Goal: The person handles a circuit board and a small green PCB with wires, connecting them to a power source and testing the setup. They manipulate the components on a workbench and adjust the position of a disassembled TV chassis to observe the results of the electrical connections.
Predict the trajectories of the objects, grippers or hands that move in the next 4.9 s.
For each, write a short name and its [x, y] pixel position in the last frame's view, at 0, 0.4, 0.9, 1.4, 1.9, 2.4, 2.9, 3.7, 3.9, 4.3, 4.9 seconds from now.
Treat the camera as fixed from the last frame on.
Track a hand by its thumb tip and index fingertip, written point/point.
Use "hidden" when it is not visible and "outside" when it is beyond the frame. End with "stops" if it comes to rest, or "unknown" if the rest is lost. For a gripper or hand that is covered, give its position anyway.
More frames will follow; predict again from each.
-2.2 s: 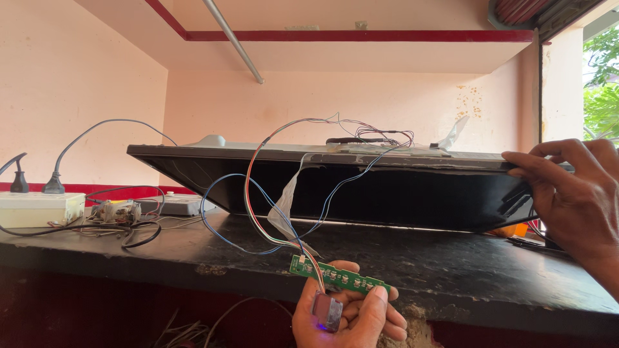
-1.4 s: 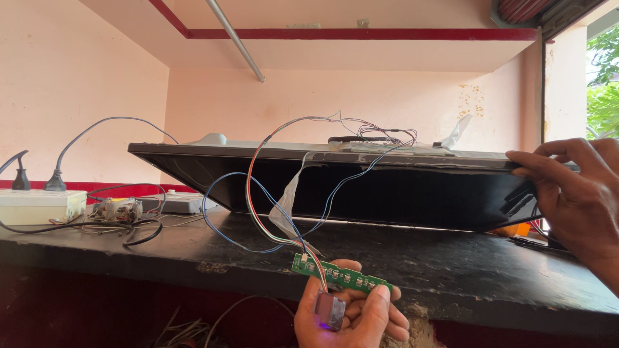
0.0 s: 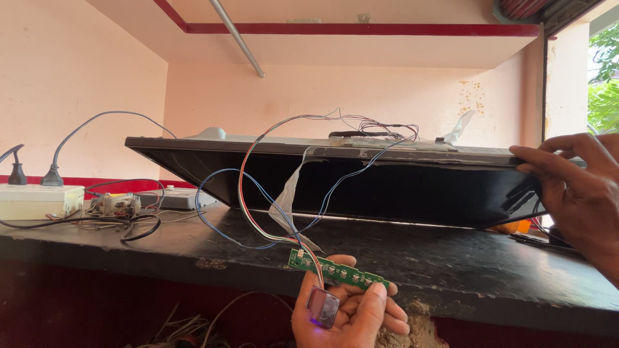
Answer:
left hand: [375, 285]/[351, 252] [375, 284]/[352, 252] [377, 289]/[354, 254] [376, 288]/[353, 254] [376, 289]/[355, 255] [378, 287]/[355, 255] [378, 287]/[355, 254] [376, 280]/[350, 249] [378, 285]/[352, 250] [378, 285]/[351, 250] [373, 268]/[348, 239]
right hand: [533, 165]/[517, 151] [530, 169]/[519, 155] [531, 166]/[517, 153] [527, 168]/[516, 155] [533, 169]/[518, 156] [536, 168]/[520, 155] [541, 167]/[519, 154] [546, 164]/[521, 152] [544, 164]/[519, 150] [538, 166]/[517, 155] [527, 157]/[513, 145]

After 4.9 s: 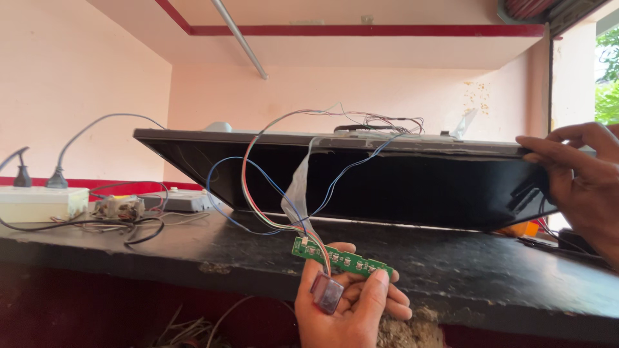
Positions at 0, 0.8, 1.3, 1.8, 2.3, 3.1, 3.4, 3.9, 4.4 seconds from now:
green button circuit board with wired LED sensor: [341, 261] [330, 253] stops
left hand: [378, 268]/[353, 239] [364, 257]/[338, 233] stops

